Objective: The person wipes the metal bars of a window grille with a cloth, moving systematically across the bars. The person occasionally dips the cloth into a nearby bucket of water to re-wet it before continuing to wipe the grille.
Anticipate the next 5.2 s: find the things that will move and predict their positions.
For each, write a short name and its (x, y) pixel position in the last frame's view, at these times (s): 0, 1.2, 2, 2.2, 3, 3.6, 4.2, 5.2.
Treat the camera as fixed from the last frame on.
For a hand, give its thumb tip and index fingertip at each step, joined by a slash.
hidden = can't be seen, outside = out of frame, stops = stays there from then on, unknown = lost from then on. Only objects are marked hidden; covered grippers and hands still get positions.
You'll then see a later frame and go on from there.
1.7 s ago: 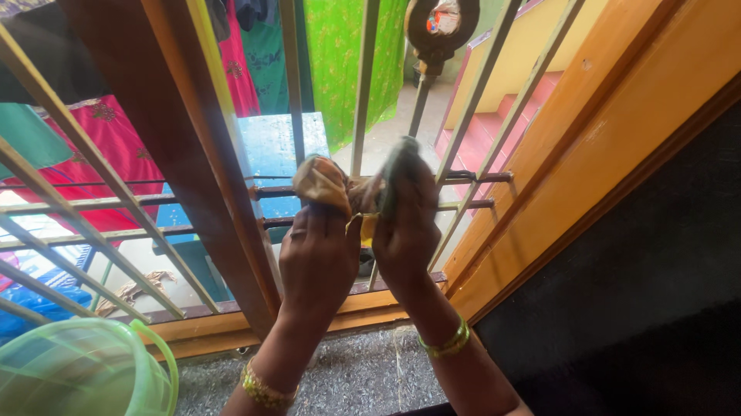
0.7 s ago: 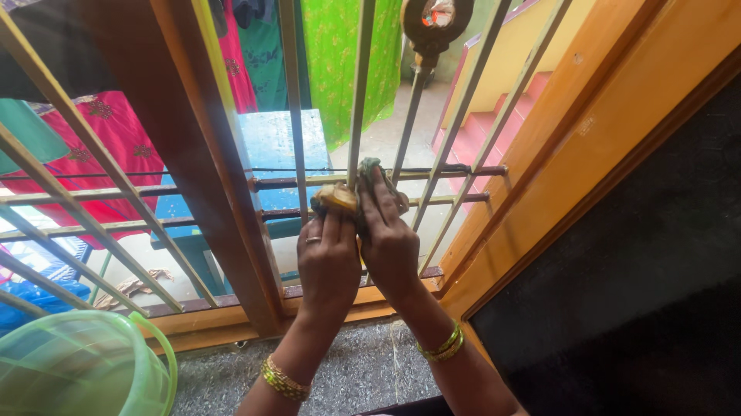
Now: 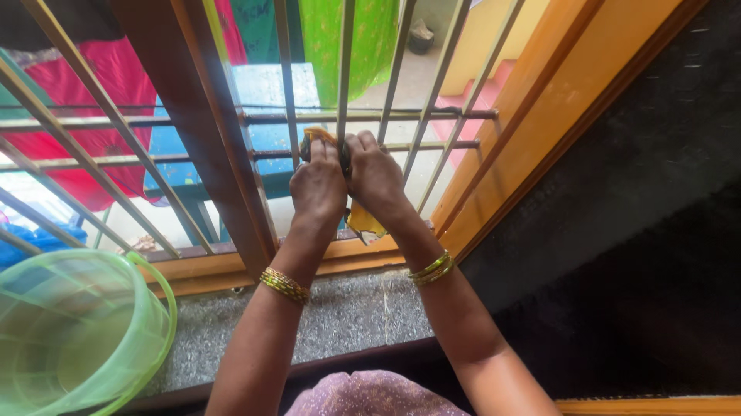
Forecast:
crumpled yellow and grey-green cloth: (336, 150) (341, 169) (334, 230) (355, 212) (384, 118) (382, 126) (383, 127) (380, 149)
left hand: (330, 172)/(325, 145) (340, 199)/(333, 175) (336, 247)/(333, 236) (352, 227)/(341, 208) (379, 144)/(374, 113) (372, 158)/(375, 128) (374, 164)/(371, 132) (371, 179)/(364, 148)
right hand: (347, 165)/(351, 142) (351, 182)/(351, 149) (350, 244)/(344, 217) (359, 224)/(359, 200) (390, 131)/(393, 117) (392, 144)/(398, 111) (388, 147)/(402, 109) (384, 163)/(391, 144)

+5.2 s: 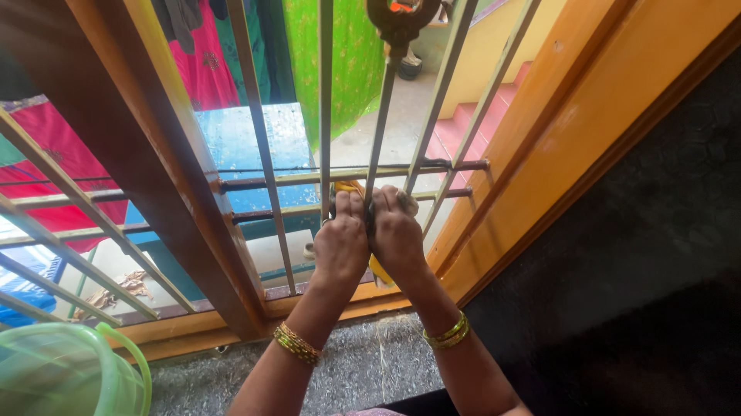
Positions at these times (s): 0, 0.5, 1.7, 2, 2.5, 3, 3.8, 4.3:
crumpled yellow and grey-green cloth: (364, 195) (359, 194) (361, 196) (360, 192) (358, 209) outside (340, 136) (337, 156)
left hand: (356, 226)/(347, 194) (347, 238)/(345, 192) (356, 228)/(346, 195) (356, 221)/(350, 192) (356, 251)/(352, 217) (416, 98)/(369, 20) (334, 171)/(307, 133) (329, 188)/(307, 150)
right hand: (368, 212)/(375, 192) (368, 220)/(373, 190) (371, 211)/(376, 198) (369, 207)/(373, 191) (371, 234)/(372, 195) (418, 88)/(444, 28) (329, 160)/(340, 125) (341, 188)/(338, 161)

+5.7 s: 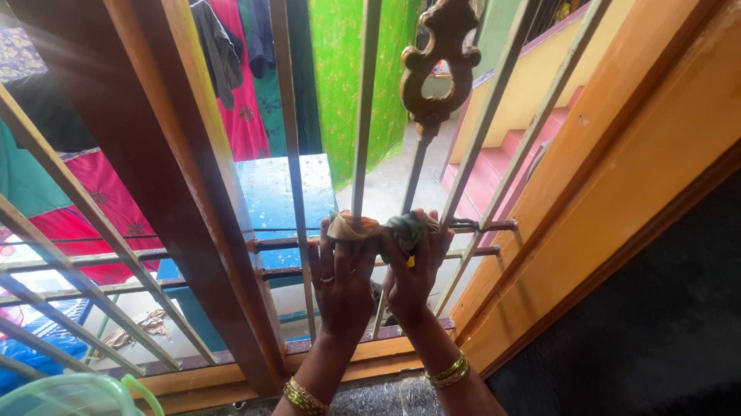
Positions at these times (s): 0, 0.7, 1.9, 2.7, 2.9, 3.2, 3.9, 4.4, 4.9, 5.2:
crumpled yellow and grey-green cloth: (382, 229) (375, 279) (394, 322) (487, 156) (484, 175) (476, 195) (465, 218) (463, 235) (456, 252) (452, 260)
left hand: (363, 255)/(372, 231) (361, 300)/(362, 279) (379, 351)/(378, 322) (483, 187)/(478, 164) (475, 205)/(473, 183) (471, 219)/(464, 198) (462, 239)/(464, 215) (450, 260)/(455, 239) (441, 273)/(447, 253) (442, 283)/(446, 263)
right hand: (389, 249)/(380, 233) (373, 293)/(373, 277) (404, 344)/(401, 319) (476, 182)/(511, 155) (474, 194)/(497, 171) (470, 208)/(489, 187) (461, 227)/(476, 213) (459, 245)/(474, 234) (449, 262)/(461, 256) (443, 276)/(454, 264)

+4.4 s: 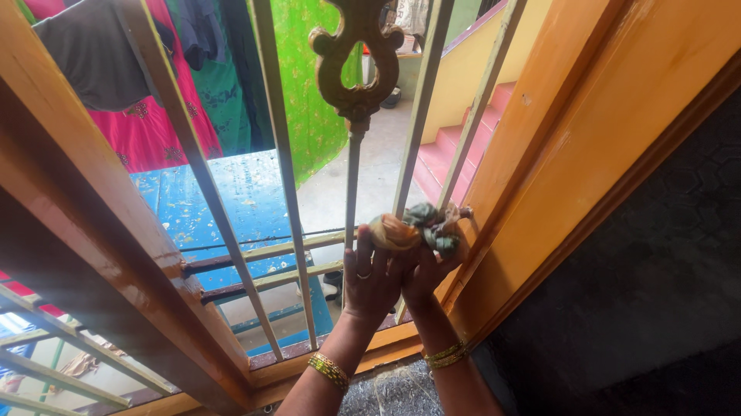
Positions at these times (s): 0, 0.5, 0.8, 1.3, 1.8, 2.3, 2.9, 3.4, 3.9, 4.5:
crumpled yellow and grey-green cloth: (417, 230) (412, 248) (409, 256) (393, 292) (387, 321) (385, 323) (399, 311) (400, 314) (384, 333) (379, 320)
left hand: (405, 258)/(407, 236) (398, 272)/(402, 251) (400, 282)/(402, 262) (386, 320)/(388, 296) (379, 355)/(378, 329) (383, 357)/(379, 340) (388, 338)/(386, 314) (392, 335)/(393, 321) (373, 358)/(365, 333) (367, 347)/(360, 317)
right hand: (414, 241)/(428, 228) (407, 259)/(418, 251) (403, 272)/(413, 260) (397, 308)/(401, 295) (392, 339)/(388, 322) (394, 343)/(394, 331) (392, 322)/(415, 293) (396, 327)/(414, 302) (389, 358)/(399, 314) (392, 348)/(392, 307)

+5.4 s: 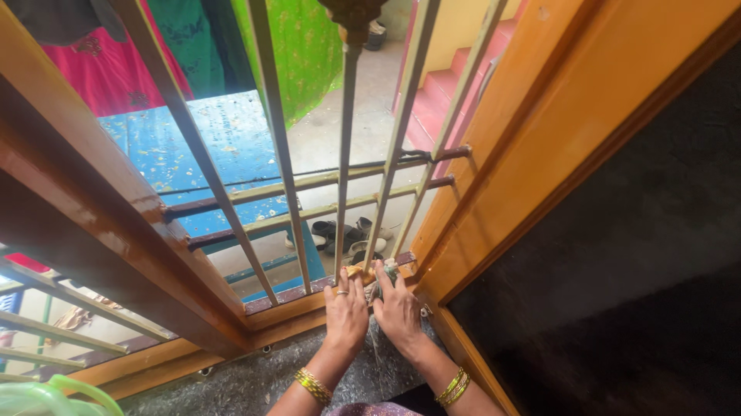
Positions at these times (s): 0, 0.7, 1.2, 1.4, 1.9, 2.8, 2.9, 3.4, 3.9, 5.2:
crumpled yellow and grey-green cloth: (370, 280) (361, 265) (370, 290) (360, 304) (345, 281) (339, 289) (341, 293) (310, 308) (309, 300) (313, 296)
left hand: (362, 301)/(356, 273) (362, 290)/(358, 259) (361, 313)/(358, 284) (344, 314)/(336, 284) (337, 302)/(325, 277) (331, 314)/(326, 286) (331, 322)/(327, 293) (309, 332)/(299, 304) (304, 312)/(296, 284) (306, 308)/(299, 280)
right hand: (379, 300)/(380, 261) (373, 289)/(368, 258) (386, 319)/(371, 278) (377, 316)/(377, 262) (362, 288)/(353, 270) (358, 295)/(347, 270) (361, 299)/(351, 274) (332, 311)/(322, 284) (319, 305)/(307, 281) (332, 310)/(316, 282)

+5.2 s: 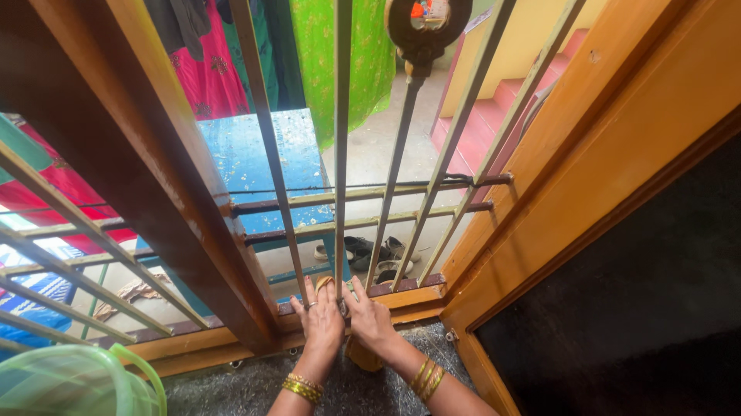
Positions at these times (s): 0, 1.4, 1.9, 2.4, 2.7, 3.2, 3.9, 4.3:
crumpled yellow and grey-green cloth: (340, 296) (264, 239) (199, 369) (128, 374) outside (94, 406) outside outside
translucent green plastic bucket: (74, 384) (74, 384) (74, 384) (74, 384) (74, 384) (74, 384) outside outside
left hand: (332, 307)/(328, 279) (268, 270)/(242, 238) (148, 386)/(185, 342) (124, 411)/(158, 378) outside/(99, 384) outside/(84, 371) outside outside
right hand: (357, 312)/(345, 283) (258, 281)/(248, 247) (198, 353)/(186, 330) (64, 381)/(41, 363) outside (89, 349)/(51, 320) outside outside

